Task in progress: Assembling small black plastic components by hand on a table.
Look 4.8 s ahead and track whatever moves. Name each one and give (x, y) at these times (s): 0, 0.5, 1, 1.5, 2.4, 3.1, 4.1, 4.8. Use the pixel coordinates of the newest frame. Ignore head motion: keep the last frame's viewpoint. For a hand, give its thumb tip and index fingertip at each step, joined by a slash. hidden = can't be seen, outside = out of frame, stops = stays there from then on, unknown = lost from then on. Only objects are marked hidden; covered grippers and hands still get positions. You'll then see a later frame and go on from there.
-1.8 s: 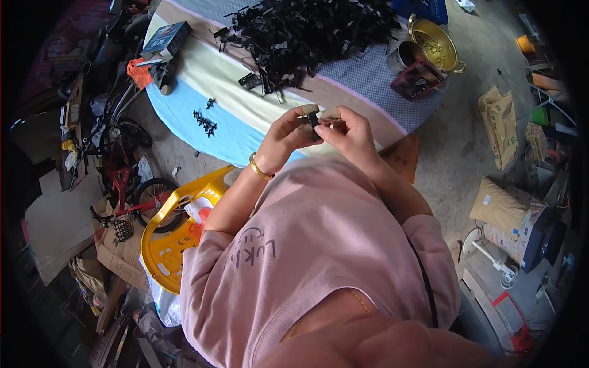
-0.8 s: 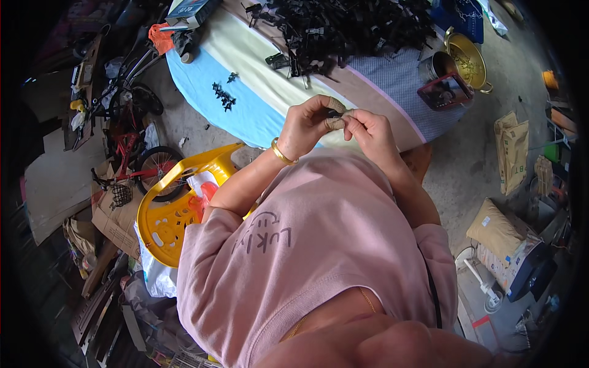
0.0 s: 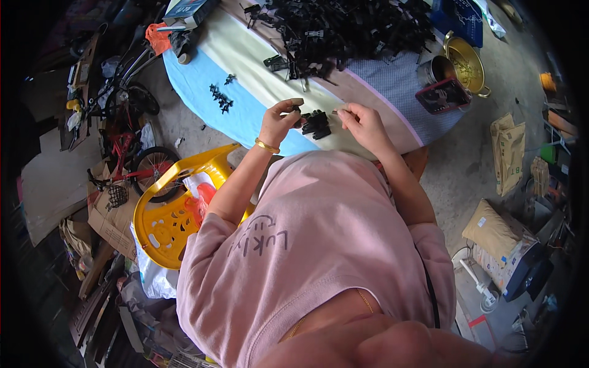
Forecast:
black plastic part with sprue: hidden (315, 73) (324, 82) (321, 116) (325, 103) (328, 109) (326, 106) (318, 112)
left hand: (298, 113)/(300, 102) (295, 111)/(299, 101) (299, 118)/(305, 107) (319, 109)/(335, 109) (328, 111)/(324, 96) (331, 113)/(329, 104) (335, 118)/(332, 101) (328, 118)/(326, 106)
right hand: (340, 114)/(337, 112) (324, 74)/(324, 68) (332, 81)/(329, 77) (333, 120)/(327, 107) (336, 110)/(331, 109) (335, 115)/(334, 116) (346, 111)/(339, 112) (332, 114)/(328, 121)

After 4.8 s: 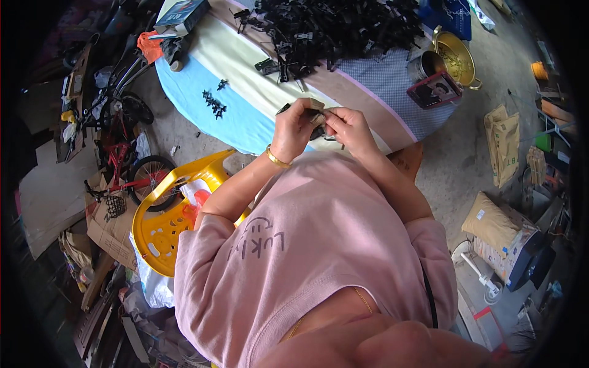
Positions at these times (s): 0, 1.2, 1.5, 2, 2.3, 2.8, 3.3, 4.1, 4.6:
small metal trimming blade: (323, 111) (334, 104) (332, 121) (324, 122) (328, 123) (331, 111) (325, 117) (357, 103) (345, 118)
black plastic part with sprue: (283, 74) (298, 89) (318, 114) (319, 112) (315, 118) (320, 105) (320, 111) (341, 114) (330, 124)
left hand: (322, 118)/(319, 107) (295, 89)/(291, 81) (313, 105)/(318, 99) (326, 127)/(326, 97) (316, 146)/(327, 100) (326, 115)/(326, 95) (326, 121)/(327, 107) (318, 118)/(320, 88) (327, 133)/(326, 130)
right hand: (326, 114)/(322, 122) (329, 116)/(332, 103) (321, 127)/(324, 120) (320, 127)/(324, 118) (321, 130)/(323, 117) (336, 113)/(329, 110) (333, 117)/(329, 120) (346, 111)/(348, 102) (336, 125)/(333, 115)

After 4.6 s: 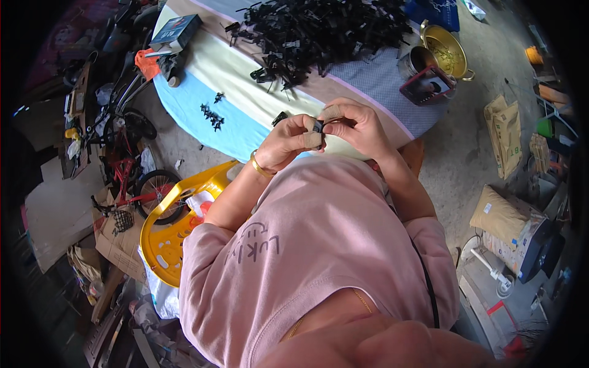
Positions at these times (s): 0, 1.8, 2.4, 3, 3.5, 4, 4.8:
small metal trimming blade: (333, 121) (335, 112) (340, 78) (345, 80) (328, 115) (323, 110) (319, 113)
black plastic part with sprue: (290, 81) (292, 82) (297, 79) (299, 88) (319, 113) (314, 103) (311, 108)
black plastic part with sprue: hidden hidden (323, 75) (327, 79) (345, 79) stops
left hand: (317, 137)/(316, 134) (296, 84)/(294, 79) (293, 89)/(292, 81) (288, 89)/(293, 86) (310, 121)/(313, 112) (314, 115)/(312, 101) (315, 118)/(314, 105)
right hand: (325, 129)/(321, 119) (332, 116)/(334, 111) (331, 85)/(332, 77) (334, 86)/(344, 72) (324, 119)/(315, 103) (329, 111)/(325, 109) (325, 115)/(322, 120)

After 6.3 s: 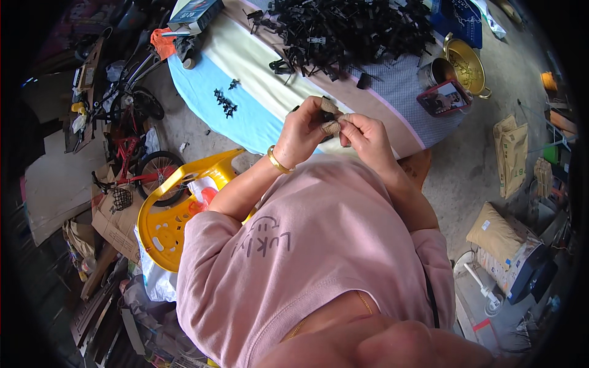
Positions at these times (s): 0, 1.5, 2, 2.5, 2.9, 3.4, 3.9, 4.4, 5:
small metal trimming blade: hidden (346, 110) (338, 105) (333, 113) (345, 108) (354, 116) (336, 110) (336, 118) (336, 124)
black plastic part with sprue: (364, 81) (335, 107) (327, 101) (325, 110) (334, 111) (340, 123) (330, 103) (324, 112) hidden
left hand: (336, 125)/(332, 111) (338, 127)/(344, 96) (336, 111)/(334, 93) (334, 118)/(332, 105) (341, 130)/(339, 92) (334, 127)/(339, 120) (330, 114)/(328, 101) (329, 118)/(328, 104) (279, 75)/(283, 64)
right hand: (341, 122)/(338, 131) (335, 115)/(333, 110) (341, 108)/(335, 111) (338, 115)/(334, 123) (340, 114)/(342, 107) (347, 123)/(344, 113) (345, 113)/(342, 111) (336, 115)/(333, 118) (333, 128)/(336, 123)

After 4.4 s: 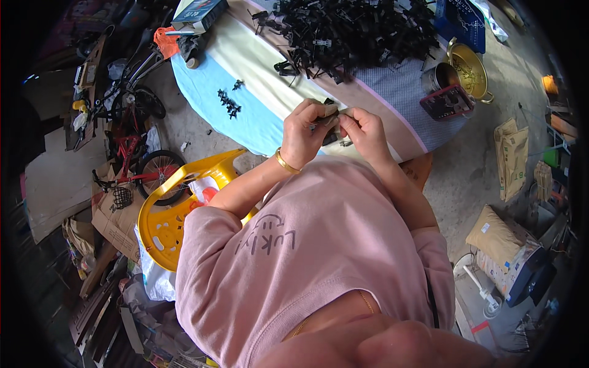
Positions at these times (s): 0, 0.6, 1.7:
small metal trimming blade: (341, 121) (340, 128) (354, 116)
black plastic part with sprue: (285, 68) (288, 68) (348, 113)
left hand: (334, 122)/(333, 108) (284, 76)/(288, 65) (343, 129)/(345, 97)
right hand: (341, 118)/(338, 122) (338, 131)/(341, 126) (342, 120)/(349, 117)

